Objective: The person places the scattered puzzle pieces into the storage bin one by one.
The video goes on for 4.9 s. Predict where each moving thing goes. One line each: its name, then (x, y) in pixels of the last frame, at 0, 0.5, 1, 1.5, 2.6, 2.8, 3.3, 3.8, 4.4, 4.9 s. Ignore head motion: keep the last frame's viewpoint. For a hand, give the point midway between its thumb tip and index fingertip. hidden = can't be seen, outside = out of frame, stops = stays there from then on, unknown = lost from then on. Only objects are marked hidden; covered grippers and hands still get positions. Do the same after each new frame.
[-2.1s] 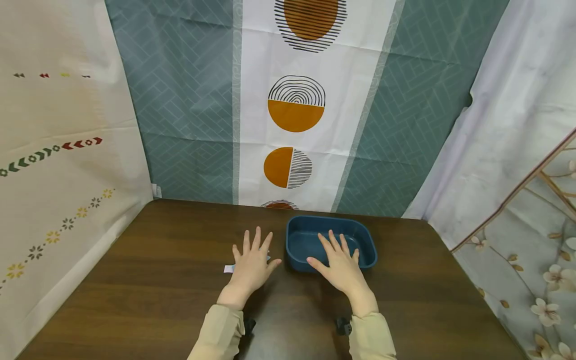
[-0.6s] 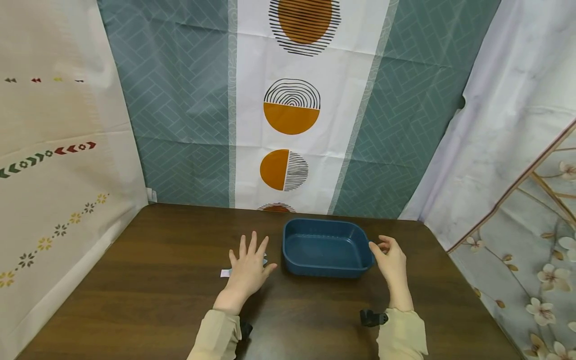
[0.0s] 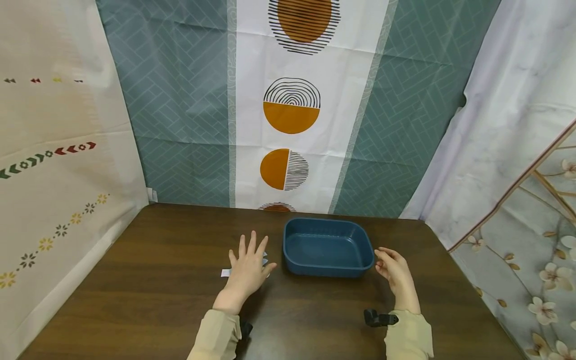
light blue puzzle piece with white end: (227, 273) (227, 273) (227, 273) (227, 273) (227, 273) (227, 273) (232, 273) (235, 268) (240, 258) (244, 258)
right hand: (375, 251) (370, 258) stops

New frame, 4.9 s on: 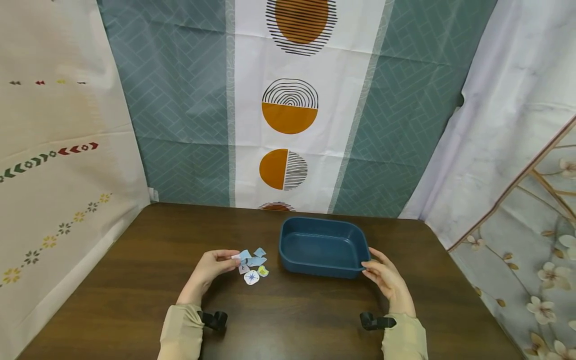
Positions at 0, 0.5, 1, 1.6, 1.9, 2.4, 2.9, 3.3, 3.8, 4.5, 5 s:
light blue puzzle piece with white end: (241, 256) (261, 256) (289, 249) (329, 238) (342, 237) (346, 242) (344, 248) stops
left hand: (237, 259) (257, 259) (283, 251) (324, 240) (338, 238) (342, 242) (340, 248) (339, 245) (338, 242) (333, 233) (300, 227)

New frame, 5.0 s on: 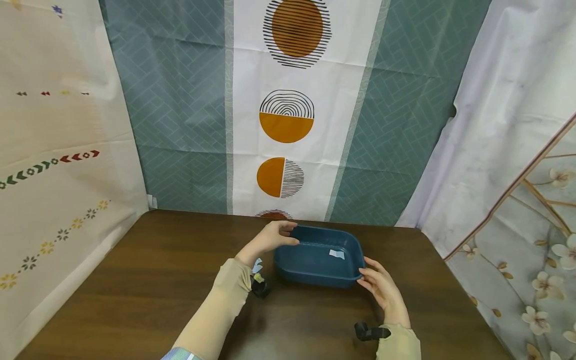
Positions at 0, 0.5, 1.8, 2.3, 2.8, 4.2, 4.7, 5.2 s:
left hand: (296, 233) (263, 243) (235, 271) (235, 274) (235, 276) (229, 267) stops

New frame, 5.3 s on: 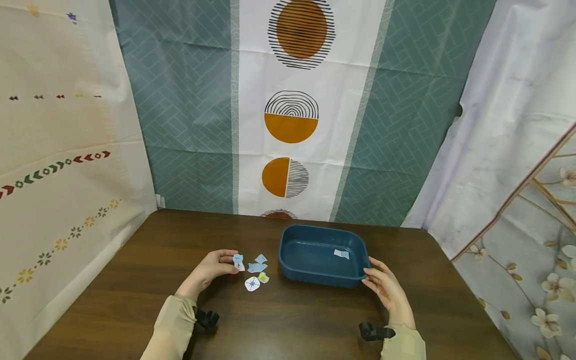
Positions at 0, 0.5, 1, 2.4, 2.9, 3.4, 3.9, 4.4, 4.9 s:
blue and white puzzle piece with red mark: (239, 262) (251, 256) (279, 245) (329, 249) (329, 251) stops
left hand: (235, 263) (247, 254) (275, 244) (326, 247) (328, 252) (326, 254) (324, 254) (322, 251) (312, 243)

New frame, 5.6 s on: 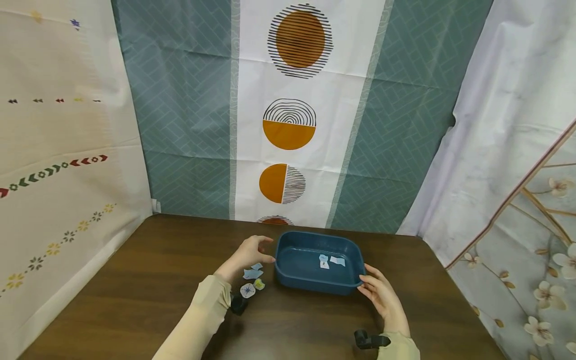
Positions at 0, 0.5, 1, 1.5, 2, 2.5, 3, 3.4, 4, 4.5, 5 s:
long light blue puzzle piece: (253, 274) (253, 274) (253, 274) (254, 274) (251, 273) (246, 270) (244, 270) (242, 269) stops
left hand: (270, 251) (252, 262) (245, 272) (245, 277) (244, 276) (239, 272) (237, 272) (235, 270) (234, 269) (234, 268) (235, 264)

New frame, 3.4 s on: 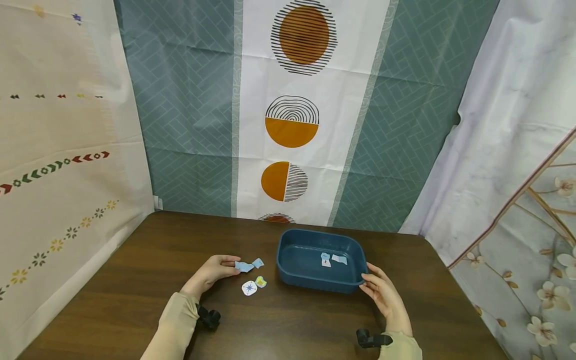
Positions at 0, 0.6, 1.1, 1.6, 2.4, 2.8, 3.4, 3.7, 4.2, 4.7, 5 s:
long light blue puzzle piece: (244, 267) (243, 266) (243, 265) (244, 262) (253, 252) (265, 245) (298, 238) (310, 241) (314, 249) (314, 253) (314, 255)
left hand: (237, 268) (235, 266) (236, 265) (237, 262) (245, 249) (257, 241) (290, 235) (303, 238) (310, 245) (309, 250) (307, 250)

